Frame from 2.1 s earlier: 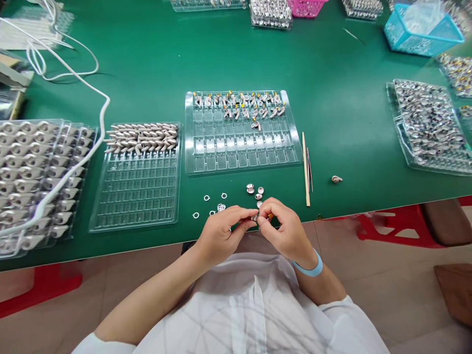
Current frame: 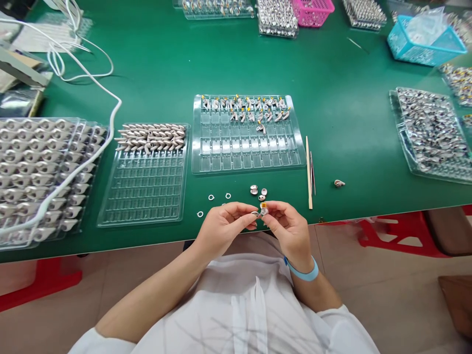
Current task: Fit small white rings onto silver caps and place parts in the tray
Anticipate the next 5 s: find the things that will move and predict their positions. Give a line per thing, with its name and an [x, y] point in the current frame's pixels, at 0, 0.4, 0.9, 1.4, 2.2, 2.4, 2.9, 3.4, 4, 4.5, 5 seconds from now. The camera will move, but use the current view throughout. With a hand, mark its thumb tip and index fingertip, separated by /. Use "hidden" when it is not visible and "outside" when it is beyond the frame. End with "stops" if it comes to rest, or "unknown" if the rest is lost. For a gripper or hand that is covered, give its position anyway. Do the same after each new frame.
small silver capped part with yellow tab: [260, 212] [259, 214] [258, 215] [260, 214] [260, 225] [260, 223] stops
left hand: [259, 216]/[258, 213] [258, 217]/[258, 214] [255, 217]/[256, 215] [256, 218]/[258, 215] [260, 233]/[264, 222] [257, 229]/[262, 221] [258, 228]/[263, 221] [254, 222]/[259, 216] [255, 221]/[261, 215] [256, 223]/[262, 219] [261, 223]/[264, 214]
right hand: [267, 217]/[266, 206] [266, 220]/[264, 208] [264, 220]/[263, 208] [266, 219]/[266, 207] [261, 227]/[264, 211] [272, 220]/[269, 208] [268, 221]/[262, 215] [267, 221]/[266, 219] [266, 231]/[257, 222] [268, 230]/[260, 223] [270, 228]/[267, 224]

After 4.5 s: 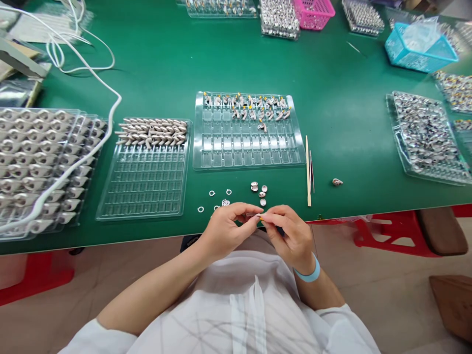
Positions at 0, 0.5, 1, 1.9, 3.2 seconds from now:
small silver capped part with yellow tab: [259, 216] [261, 215] [261, 216] [259, 214] [260, 229]
left hand: [257, 219]/[263, 214] [262, 218]/[265, 210] [260, 220]/[264, 212] [259, 218]/[262, 208] [258, 228]/[269, 222]
right hand: [268, 225]/[261, 217] [271, 224]/[268, 219] [270, 222]/[266, 218] [269, 220]/[266, 218] [266, 224]/[267, 226]

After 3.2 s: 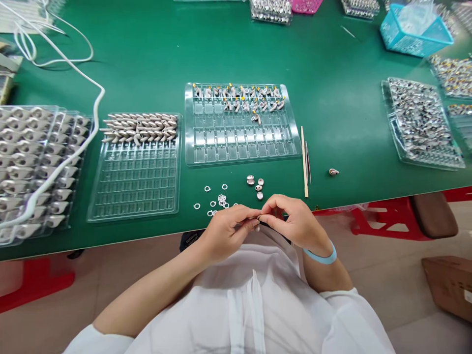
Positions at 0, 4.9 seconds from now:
small silver capped part with yellow tab: [257, 222] [240, 210]
left hand: [255, 221]/[267, 214] [241, 206]/[243, 201]

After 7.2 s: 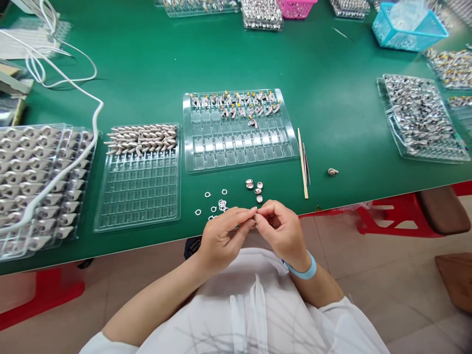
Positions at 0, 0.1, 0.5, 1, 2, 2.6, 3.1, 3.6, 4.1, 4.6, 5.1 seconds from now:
left hand: [251, 223]/[261, 212] [251, 222]/[260, 212] [250, 224]/[258, 215] [248, 219]/[253, 214] [249, 208]/[252, 207] [249, 212]/[254, 209] [250, 212]/[256, 208] [250, 211]/[255, 209] [251, 215]/[256, 216] [253, 215]/[257, 216] [253, 218]/[255, 216]
right hand: [258, 217]/[258, 219] [258, 218]/[257, 218] [257, 220]/[257, 223] [255, 220]/[253, 221] [256, 230]/[254, 223] [260, 221]/[261, 214] [261, 217]/[259, 208] [262, 217]/[259, 209] [258, 219]/[251, 212] stops

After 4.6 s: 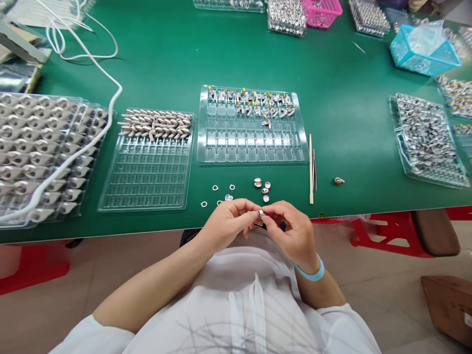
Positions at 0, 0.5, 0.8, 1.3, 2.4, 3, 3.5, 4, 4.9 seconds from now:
small silver capped part with yellow tab: [260, 213] [258, 213] [256, 217] [257, 225] [259, 222] [265, 214] [262, 221] stops
left hand: [261, 213]/[264, 215] [262, 217]/[263, 214] [257, 220]/[260, 218] [257, 227]/[260, 229] [260, 220]/[254, 227] [256, 222]/[265, 214] [250, 223]/[264, 221] [250, 225]/[263, 223] [251, 226]/[264, 226]
right hand: [267, 218]/[261, 213] [265, 218]/[261, 210] [265, 222]/[258, 212] [268, 231]/[255, 220] [262, 230]/[257, 217] [265, 219]/[262, 209] [267, 228]/[264, 217] [265, 227]/[262, 217] [264, 231]/[263, 219]

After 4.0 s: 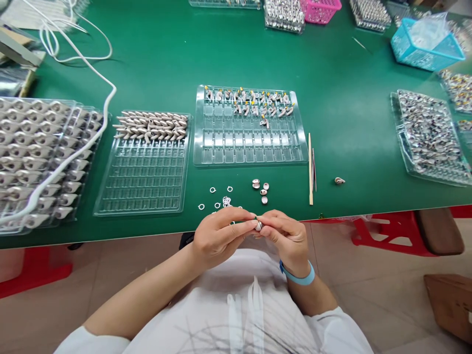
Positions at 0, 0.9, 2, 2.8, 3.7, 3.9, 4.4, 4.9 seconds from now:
right hand: [263, 230]/[260, 220] [263, 234]/[261, 222] [261, 233]/[258, 220] [262, 236]/[256, 226] [258, 228]/[250, 217] stops

